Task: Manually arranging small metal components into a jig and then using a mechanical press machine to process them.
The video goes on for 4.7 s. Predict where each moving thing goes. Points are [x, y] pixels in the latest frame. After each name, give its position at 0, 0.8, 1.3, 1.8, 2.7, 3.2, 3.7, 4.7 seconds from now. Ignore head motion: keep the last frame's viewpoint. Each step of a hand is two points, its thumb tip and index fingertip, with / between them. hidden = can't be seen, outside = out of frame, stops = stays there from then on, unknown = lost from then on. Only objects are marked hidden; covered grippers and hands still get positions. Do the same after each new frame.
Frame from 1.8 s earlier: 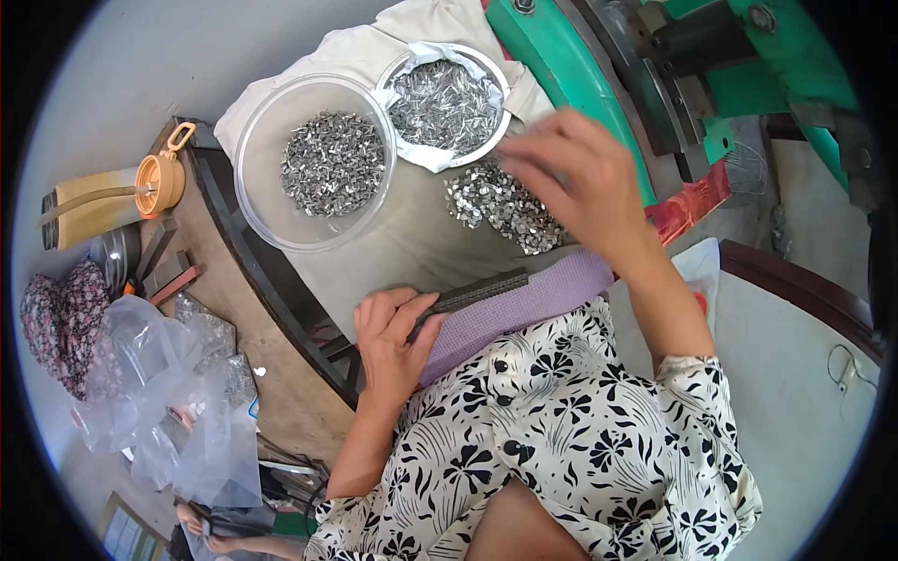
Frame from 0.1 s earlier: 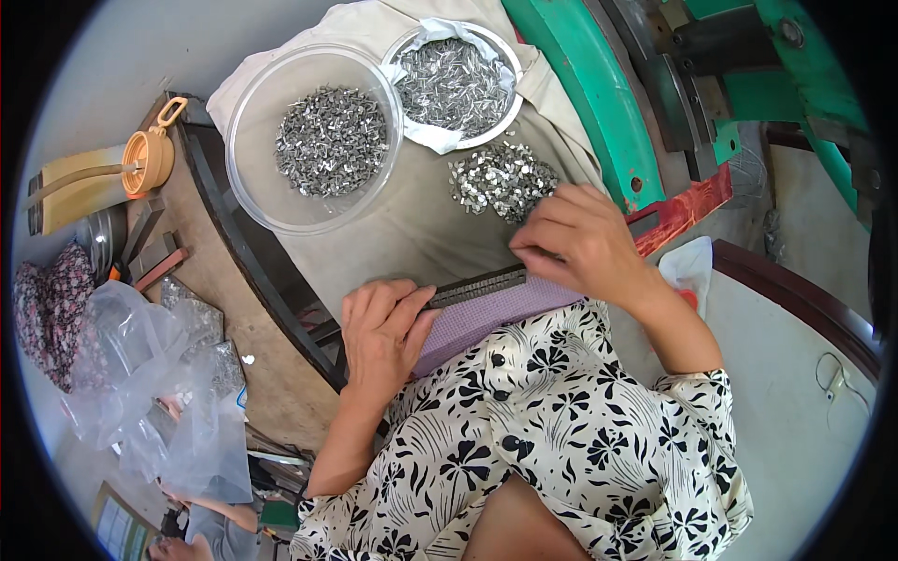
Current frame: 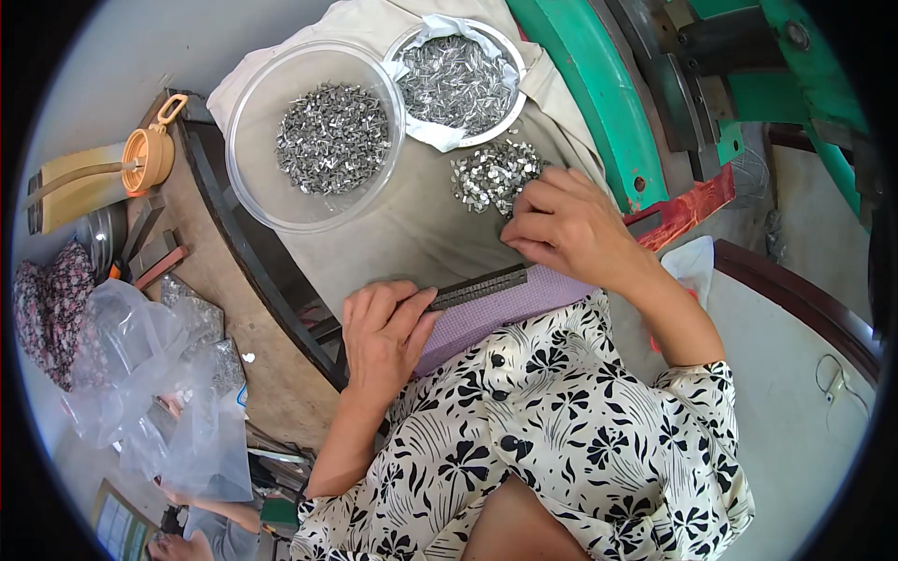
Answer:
dark slotted metal jig bar: [477, 288] [502, 275] [483, 287] [480, 287] [502, 280] [500, 281] [512, 280] [495, 288]
left hand: [430, 321]/[428, 294] [483, 308]/[485, 288] [437, 262]/[437, 249] [441, 266]/[442, 257] [486, 300]/[482, 284] [486, 308]/[479, 280] [500, 304]/[497, 280] [435, 187]/[436, 167]
right hand: [524, 243]/[518, 236] [524, 289]/[524, 277] [510, 295]/[507, 286] [518, 260]/[515, 247] [523, 278]/[526, 270] [530, 285]/[527, 273] [540, 286]/[534, 276] [460, 103]/[465, 95]

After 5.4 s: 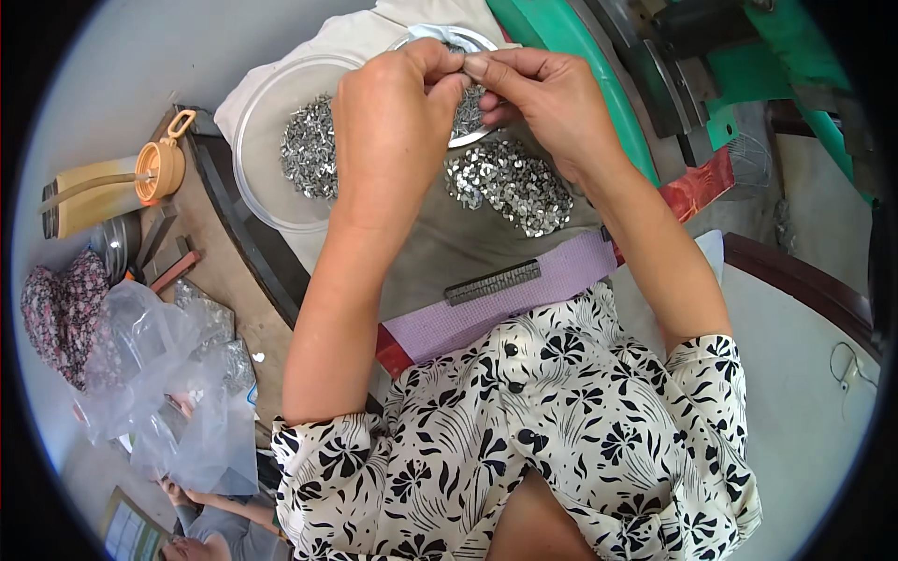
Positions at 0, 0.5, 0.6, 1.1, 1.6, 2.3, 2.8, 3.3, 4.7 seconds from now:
dark slotted metal jig bar: [492, 282] [492, 282] [492, 282] [492, 282] [492, 282] [490, 286] [472, 287] stops
small bunch of thin metal pins: [464, 62] [463, 68] [460, 66] [455, 72] [457, 72] [469, 252] [446, 283] [444, 284] [440, 287]
left hand: [457, 78]/[448, 68] [454, 83]/[440, 89] [449, 78]/[435, 84] [444, 88]/[437, 79] [447, 99]/[433, 96] [461, 315]/[449, 290] [452, 311]/[440, 287] [451, 309]/[441, 290] [452, 308]/[441, 299]
right hand: [467, 65]/[459, 68] [461, 65]/[450, 81] [460, 68]/[451, 85] [453, 71]/[450, 79] [449, 75]/[455, 87] [482, 252]/[482, 243] [459, 283]/[457, 272] [458, 285]/[458, 272] [451, 288]/[456, 270]

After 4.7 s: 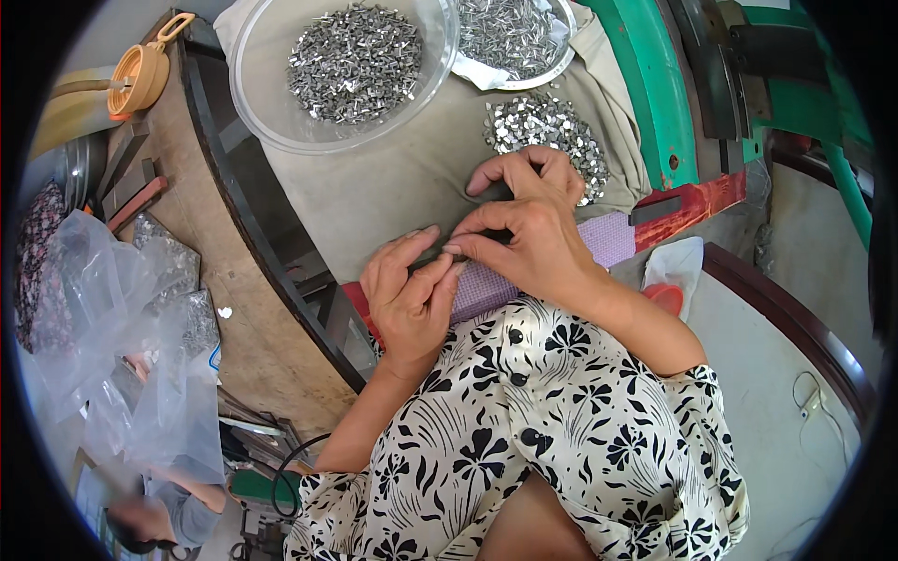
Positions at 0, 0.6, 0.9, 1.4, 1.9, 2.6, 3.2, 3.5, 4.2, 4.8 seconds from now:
dark slotted metal jig bar: [477, 250] [478, 251] [480, 250] [479, 250] [485, 248] [492, 248] [494, 248] [504, 251] stops
small bunch of thin metal pins: [448, 247] [459, 245] [469, 243] [462, 244] [485, 241] [512, 238] [514, 237] hidden hidden hidden
left hand: [455, 272]/[446, 260] [454, 270]/[447, 256] [455, 270]/[448, 256] [454, 269]/[447, 255] [455, 269]/[447, 253] [451, 270]/[444, 255] [452, 271]/[447, 257] [464, 279]/[457, 264] [442, 258]/[442, 239] [433, 250]/[429, 240]
right hand: [461, 249]/[469, 230] [476, 247]/[486, 228] [482, 248]/[489, 234] [473, 248]/[482, 230] [499, 244]/[504, 228] [521, 242]/[527, 228] [526, 245]/[528, 232] [529, 245]/[528, 228] [508, 235]/[510, 222] [509, 243]/[511, 231]

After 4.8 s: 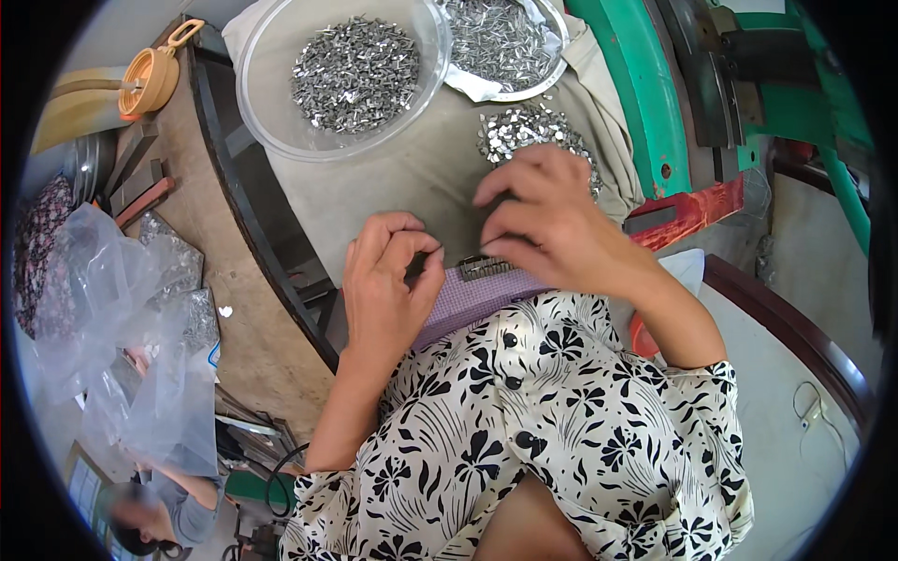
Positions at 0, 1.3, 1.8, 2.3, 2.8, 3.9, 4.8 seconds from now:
dark slotted metal jig bar: [498, 265] [498, 265] [498, 265] [498, 265] [472, 269] [487, 276] [492, 295]
left hand: [429, 257]/[425, 247] [472, 237]/[464, 179] [432, 281]/[430, 260] [455, 297]/[439, 270] [462, 293]/[446, 270] [471, 296]/[461, 277] [479, 310]/[470, 301]
right hand: [502, 251]/[505, 239] [507, 237]/[509, 217] [560, 251]/[564, 240] [550, 249]/[554, 239] [501, 282]/[497, 275] [497, 257]/[495, 246] [482, 268]/[488, 255]

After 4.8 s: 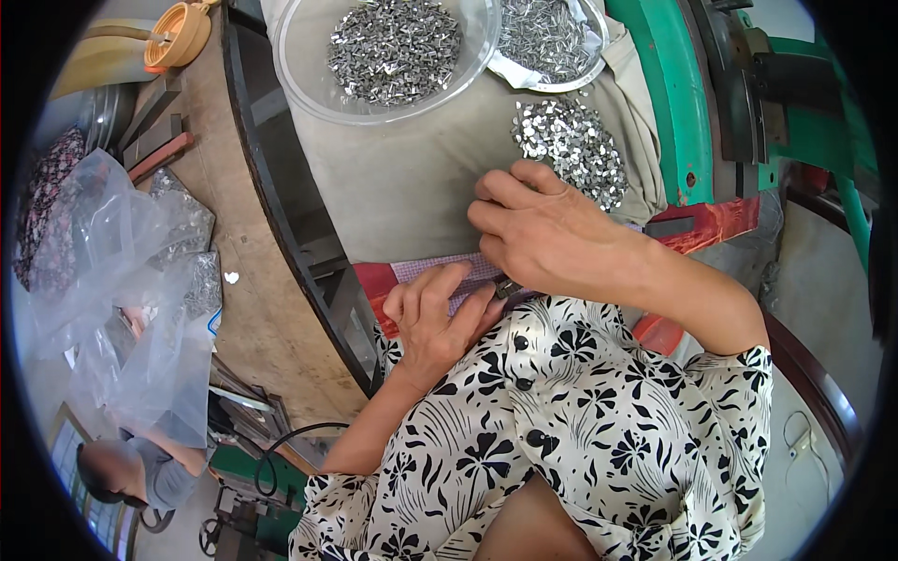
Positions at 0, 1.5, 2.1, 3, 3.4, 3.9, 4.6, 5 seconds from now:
dark slotted metal jig bar: [508, 286] [531, 241] [529, 242] [495, 242] [485, 241] [530, 242] [524, 242] [508, 242]
left hand: [493, 300]/[485, 290] [467, 263]/[468, 238] [473, 266]/[463, 236] [475, 266]/[465, 236] [475, 263]/[467, 235] [481, 263]/[469, 236] [467, 266]/[457, 244] [465, 263]/[460, 247]
right hand: [502, 257]/[509, 244] [579, 207]/[597, 202] [591, 230]/[591, 220] [515, 257]/[515, 247] [503, 254]/[513, 246] [580, 184]/[584, 175] [522, 211]/[518, 205] [496, 237]/[496, 221]

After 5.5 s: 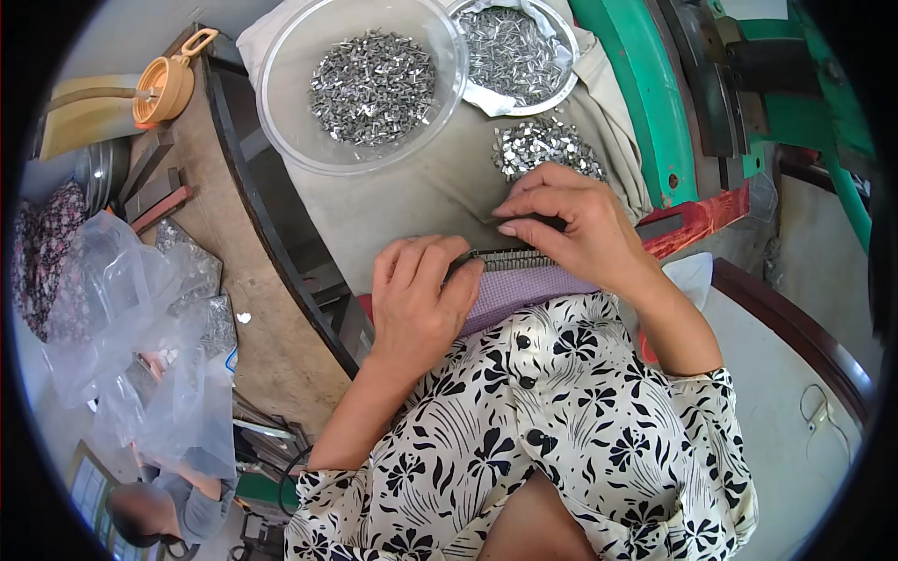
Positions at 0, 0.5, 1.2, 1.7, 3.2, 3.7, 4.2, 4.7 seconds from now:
dark slotted metal jig bar: [512, 259] [519, 258] [522, 270] [501, 286] [523, 257] stops
left hand: [468, 280]/[471, 266] [461, 285]/[458, 264] [475, 302]/[470, 281] [478, 306]/[474, 288] [473, 278]/[463, 257] [457, 297]/[453, 275] [470, 298]/[485, 261] [456, 287]/[452, 267]
right hand: [514, 230]/[502, 213] [526, 216]/[523, 203] [512, 229]/[509, 216] [490, 257]/[493, 248] [553, 203]/[555, 190] [527, 192]/[530, 179] [542, 200]/[542, 189] [577, 215]/[594, 212]

